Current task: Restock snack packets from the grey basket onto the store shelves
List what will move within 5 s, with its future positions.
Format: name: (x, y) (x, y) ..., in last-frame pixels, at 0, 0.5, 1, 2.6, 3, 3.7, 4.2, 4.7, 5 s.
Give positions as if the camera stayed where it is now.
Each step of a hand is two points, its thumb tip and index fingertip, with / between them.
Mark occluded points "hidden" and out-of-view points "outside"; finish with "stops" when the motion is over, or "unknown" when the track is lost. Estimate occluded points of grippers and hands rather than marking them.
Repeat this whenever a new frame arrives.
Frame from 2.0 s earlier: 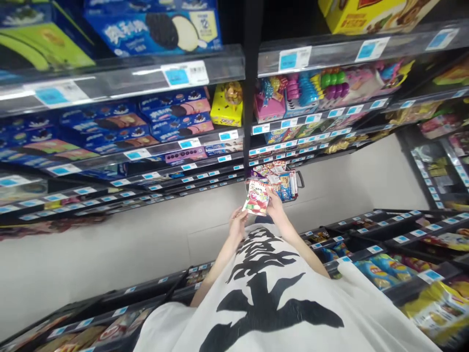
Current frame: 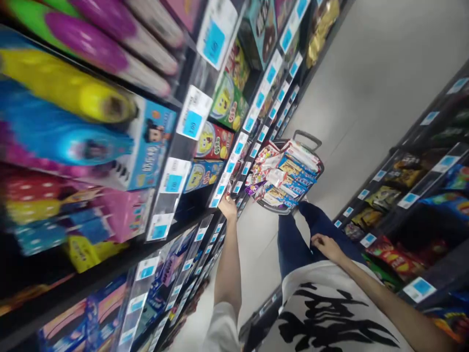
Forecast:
red and white candy packet: (227, 197) (228, 188) (226, 189) (226, 187) (228, 187) (226, 189) hidden hidden hidden
red and white candy packet with yellow lettering: (276, 177) (276, 177) (276, 177) (276, 177) (276, 177) (273, 177) (284, 235) (244, 291) (244, 313)
left hand: (229, 196)/(230, 193) (228, 193)/(224, 186) (228, 188)/(225, 189) (230, 190)/(228, 183) (235, 191)/(233, 183) (277, 193)/(278, 184) (275, 241)/(276, 242) (229, 301)/(230, 288) (228, 319)/(230, 309)
right hand: (315, 244)/(311, 244) (309, 241)/(306, 241) (310, 240)/(307, 240) (310, 241)/(307, 241) (310, 240)/(307, 241) (312, 240)/(309, 240) (296, 249)/(290, 227) (259, 296)/(260, 278) (253, 332)/(260, 310)

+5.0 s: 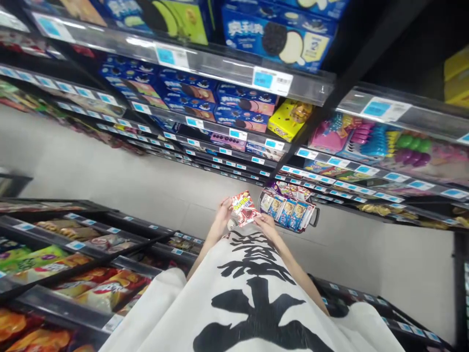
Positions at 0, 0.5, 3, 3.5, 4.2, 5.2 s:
red and white candy packet with yellow lettering: (243, 208) (212, 219) (223, 221) (236, 228) (271, 194) (242, 199)
left hand: (234, 199)/(229, 197) (198, 211)/(195, 207) unknown
right hand: (254, 218)/(255, 218) (220, 230)/(226, 229) (231, 248)/(228, 250) (242, 253)/(239, 255) (275, 217)/(274, 218) (240, 208)/(239, 208)

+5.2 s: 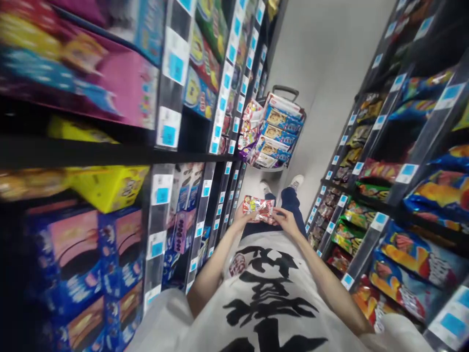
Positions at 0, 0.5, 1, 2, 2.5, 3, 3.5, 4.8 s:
red and white candy packet with yellow lettering: (259, 209) (231, 185) (211, 167) (210, 167) (210, 167) (210, 167) (210, 167) hidden
red and white candy packet: hidden hidden hidden hidden (253, 157) (254, 154) (294, 180) (312, 171)
right hand: (271, 213)/(271, 209) (290, 217)/(287, 216) (291, 216)/(288, 216) (290, 216)/(288, 216) (292, 215)/(289, 215) (297, 214)/(294, 214) (319, 191)/(313, 191) (315, 162)/(309, 167)

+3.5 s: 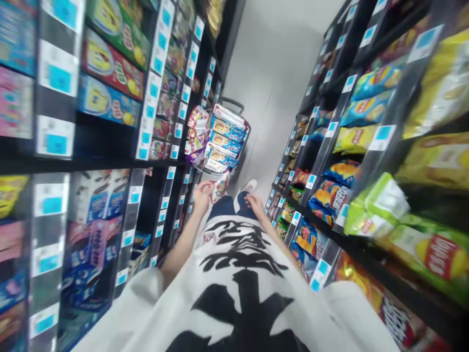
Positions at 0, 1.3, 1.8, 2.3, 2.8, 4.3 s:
red and white candy packet: (219, 188) (206, 184) (236, 198) (256, 202) (275, 199) (276, 209)
left hand: (216, 187)/(213, 186) (207, 181)/(214, 181) (236, 191)/(240, 189) (254, 215)/(251, 187) (260, 217)/(255, 197) (275, 233)/(279, 232)
right hand: (248, 197)/(246, 196) (209, 177)/(212, 179) (241, 193)/(236, 192) (272, 185)/(267, 177) (299, 188)/(295, 175) (283, 205)/(272, 192)

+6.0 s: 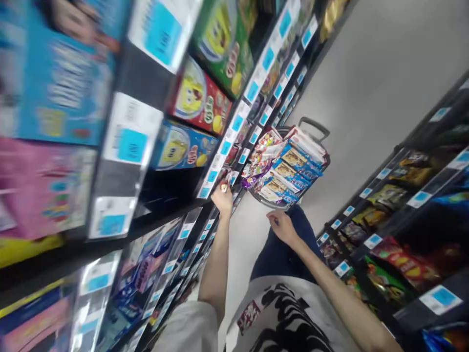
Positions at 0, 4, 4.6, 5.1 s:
red and white candy packet with yellow lettering: hidden hidden (285, 274) outside
right hand: (271, 218)/(265, 217) (299, 248)/(296, 243) (289, 273)/(292, 255) outside/(261, 346)

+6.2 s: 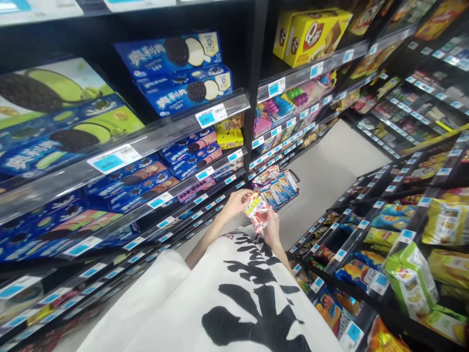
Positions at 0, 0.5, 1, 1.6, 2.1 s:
red and white candy packet with yellow lettering: (257, 212) (248, 209) (247, 203) (242, 202) (249, 201)
left hand: (248, 200)/(254, 195) (249, 195)/(254, 194) (252, 204)/(249, 201) (240, 213)/(238, 207) unknown
right hand: (268, 208)/(261, 207) (250, 214)/(250, 207) (239, 219)/(229, 216) (233, 219)/(224, 218) (255, 210)/(253, 205)

